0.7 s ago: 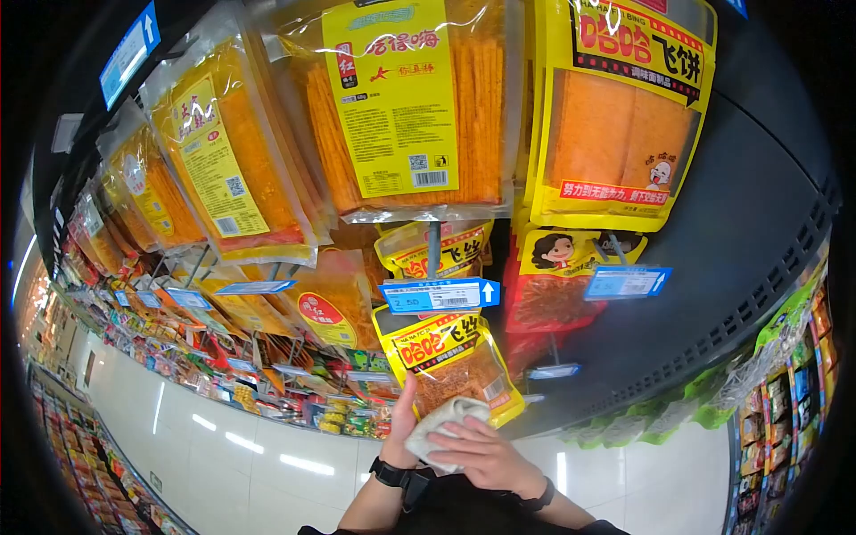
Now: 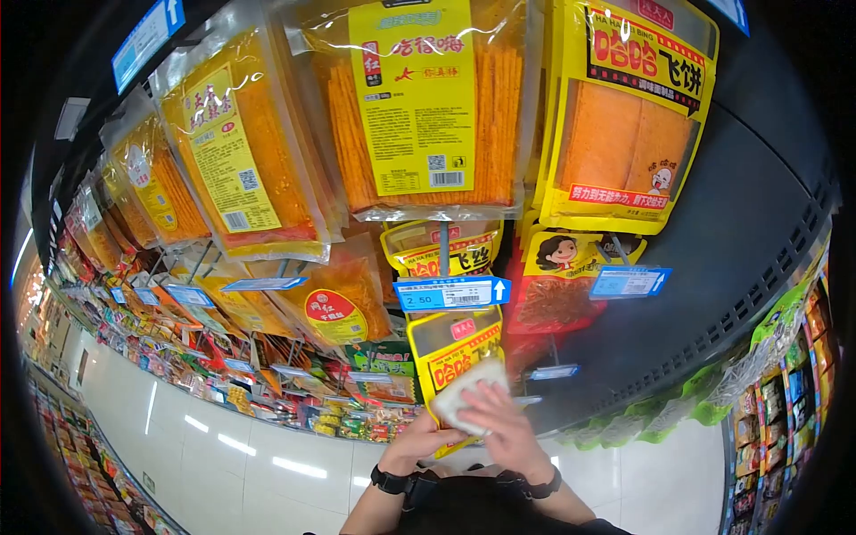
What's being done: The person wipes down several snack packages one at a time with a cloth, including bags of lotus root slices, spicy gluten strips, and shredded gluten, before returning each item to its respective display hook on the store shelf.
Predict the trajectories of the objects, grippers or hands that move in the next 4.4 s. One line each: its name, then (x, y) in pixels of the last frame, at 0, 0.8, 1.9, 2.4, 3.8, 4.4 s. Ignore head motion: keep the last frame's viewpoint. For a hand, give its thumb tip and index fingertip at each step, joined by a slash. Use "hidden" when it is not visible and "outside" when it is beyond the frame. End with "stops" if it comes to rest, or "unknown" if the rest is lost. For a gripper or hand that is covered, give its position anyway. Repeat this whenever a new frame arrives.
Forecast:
yellow shredded gluten snack bag: (461, 379) (474, 386) (448, 387) (472, 396) (480, 384) (473, 384)
white cleaning cloth: (469, 395) (462, 388) (482, 406) (496, 407) (487, 408) (461, 402)
left hand: (465, 436)/(470, 397) (464, 453)/(475, 428) (444, 434)/(450, 400) (471, 412)/(470, 388) (470, 426)/(466, 402) (452, 425)/(450, 407)
right hand: (487, 427)/(459, 414) (474, 423)/(445, 409) (501, 435)/(474, 428) (507, 436)/(499, 419) (489, 435)/(476, 418) (475, 431)/(447, 419)

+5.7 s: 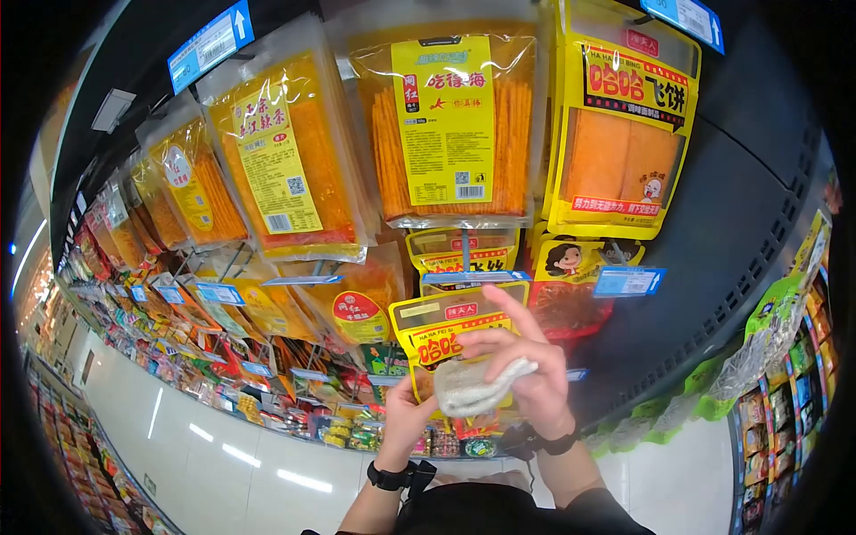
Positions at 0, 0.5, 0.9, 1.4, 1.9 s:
yellow shredded gluten snack bag: (457, 352) (466, 338) (467, 333) stops
left hand: (445, 390)/(439, 376) (448, 379)/(441, 356) (449, 372)/(444, 351) unknown

